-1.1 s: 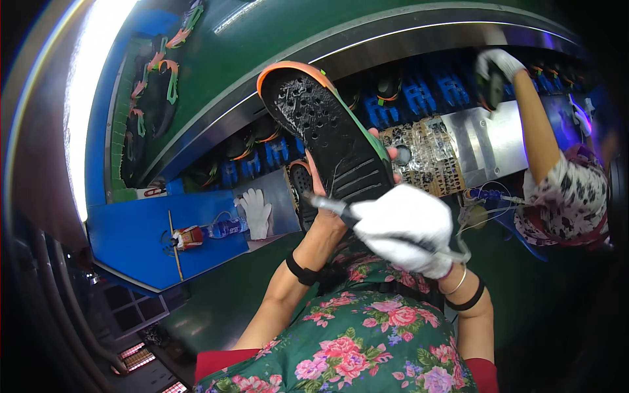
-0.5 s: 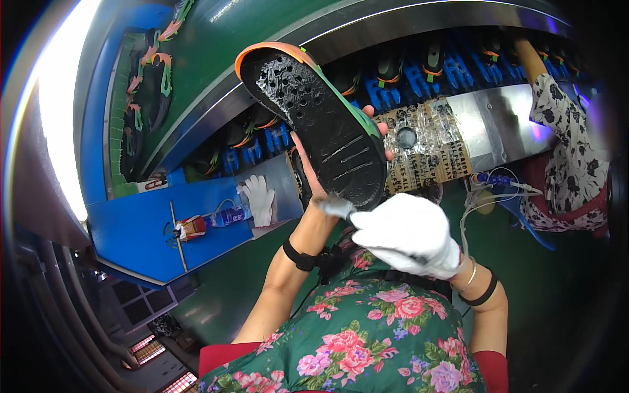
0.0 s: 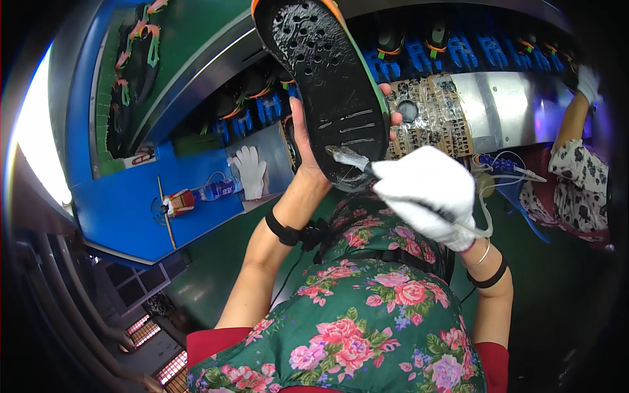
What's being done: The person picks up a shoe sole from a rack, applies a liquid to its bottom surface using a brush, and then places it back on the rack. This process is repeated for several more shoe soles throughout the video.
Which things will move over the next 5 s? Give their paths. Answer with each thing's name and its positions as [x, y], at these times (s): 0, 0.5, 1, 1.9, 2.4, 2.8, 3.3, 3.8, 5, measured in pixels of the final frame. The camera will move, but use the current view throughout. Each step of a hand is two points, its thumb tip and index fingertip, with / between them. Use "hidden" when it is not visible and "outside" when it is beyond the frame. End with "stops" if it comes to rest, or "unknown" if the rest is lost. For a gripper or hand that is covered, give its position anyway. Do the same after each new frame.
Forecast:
black shoe sole with orange and green trim: [329, 84] [359, 84] [375, 92] [311, 102] [206, 104] [151, 39] stops
glue brush with feed tube: [374, 170] [363, 191] [364, 186] [382, 216] [420, 173] [396, 164] [405, 159] [448, 148] [389, 98]
left hand: [279, 96]/[363, 72] [288, 82]/[373, 80] [327, 80]/[376, 92] [264, 112]/[342, 104] [179, 147]/[233, 101] [153, 96]/[181, 68] [176, 50]/[130, 71] outside [317, 112]/[384, 102]
right hand: [384, 202]/[374, 192] [382, 224]/[356, 216] [378, 214]/[374, 205] [405, 229]/[407, 217] [434, 178]/[432, 163] [405, 167]/[401, 152] [413, 162]/[409, 148] [458, 154]/[456, 140] [408, 115]/[406, 92]

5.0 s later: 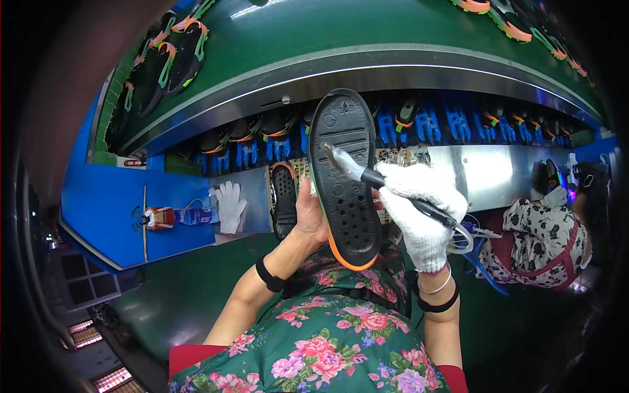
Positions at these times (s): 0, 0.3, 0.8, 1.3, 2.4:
black shoe sole with orange and green trim: [346, 181] [357, 184] [355, 170] [330, 185] [309, 172]
glue brush with feed tube: [375, 179] [382, 134] [351, 156] [347, 178] [332, 215]
left hand: [314, 173]/[368, 173] [308, 171]/[369, 164] [310, 173]/[364, 172] [287, 177]/[345, 168] [265, 164]/[340, 177]
right hand: [386, 192]/[389, 177] [379, 182]/[377, 155] [362, 194]/[354, 169] [355, 207]/[350, 188] [339, 244]/[330, 237]

